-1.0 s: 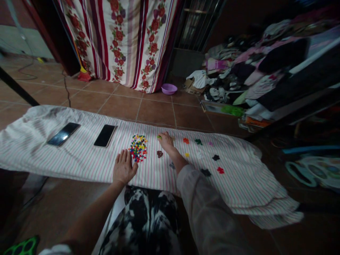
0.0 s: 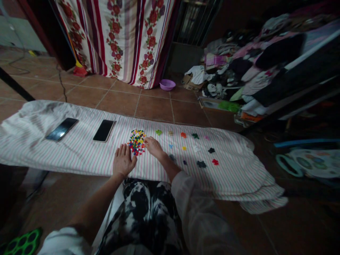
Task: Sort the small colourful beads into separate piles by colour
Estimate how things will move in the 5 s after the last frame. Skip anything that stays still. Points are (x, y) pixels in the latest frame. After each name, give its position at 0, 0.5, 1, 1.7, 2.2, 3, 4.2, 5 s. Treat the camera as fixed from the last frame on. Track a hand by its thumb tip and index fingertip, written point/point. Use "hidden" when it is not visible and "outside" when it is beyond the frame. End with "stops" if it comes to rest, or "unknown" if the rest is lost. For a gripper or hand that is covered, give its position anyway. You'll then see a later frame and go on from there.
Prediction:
white bead: (144, 141) (148, 140) (194, 144) (199, 146) (199, 147) (198, 148) hidden hidden
right hand: (145, 144)/(143, 143) (149, 143)/(147, 142) (196, 148)/(192, 144) (202, 150)/(197, 146) (202, 151)/(197, 147) (202, 150)/(197, 148) (144, 145)/(141, 145) (142, 144)/(139, 144)

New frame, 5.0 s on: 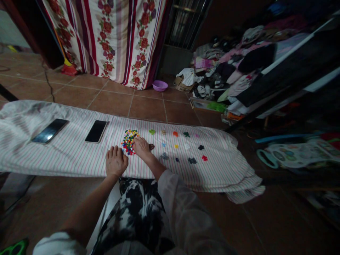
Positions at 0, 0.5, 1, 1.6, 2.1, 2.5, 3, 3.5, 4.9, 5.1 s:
light blue bead: (133, 140) (151, 138) (164, 142) (163, 144) hidden hidden hidden hidden hidden hidden
lime green bead: hidden hidden hidden hidden hidden hidden hidden (135, 139) (155, 129) (155, 128)
right hand: (136, 144)/(133, 143) (154, 141)/(150, 139) (167, 143)/(163, 142) (164, 146)/(162, 143) (165, 144)/(163, 142) (150, 141)/(147, 140) (137, 143)/(134, 144) (135, 142)/(134, 142) (155, 130)/(153, 129) (156, 130)/(153, 129)

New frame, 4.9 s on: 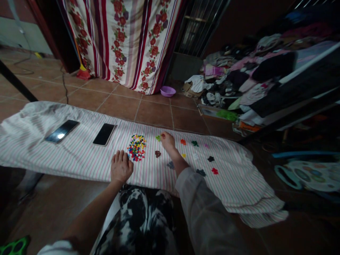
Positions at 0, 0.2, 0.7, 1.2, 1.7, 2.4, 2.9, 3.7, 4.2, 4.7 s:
red bead: hidden hidden hidden hidden hidden hidden (142, 149) (147, 147) (160, 146) hidden
right hand: (162, 137)/(160, 136) (163, 137)/(160, 136) (162, 138)/(159, 136) (163, 138)/(158, 136) (151, 143)/(147, 143) (144, 151)/(141, 151) (144, 152)/(141, 152) (148, 150)/(145, 148) (161, 148)/(158, 146) unknown

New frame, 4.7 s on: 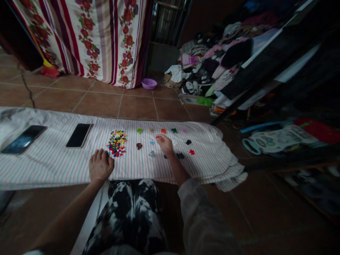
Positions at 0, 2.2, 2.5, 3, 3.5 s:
left hand: (110, 158)/(107, 151) (121, 194)/(119, 182) (115, 180)/(109, 167) (112, 171)/(99, 161) unknown

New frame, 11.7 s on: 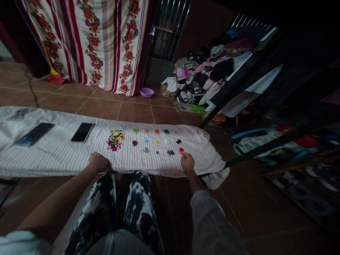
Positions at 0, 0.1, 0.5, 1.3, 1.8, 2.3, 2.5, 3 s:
right hand: (184, 156)/(180, 153) (183, 154)/(178, 151) (157, 146)/(153, 144) (124, 145)/(121, 143) (123, 143)/(120, 142) (123, 144)/(119, 144) stops

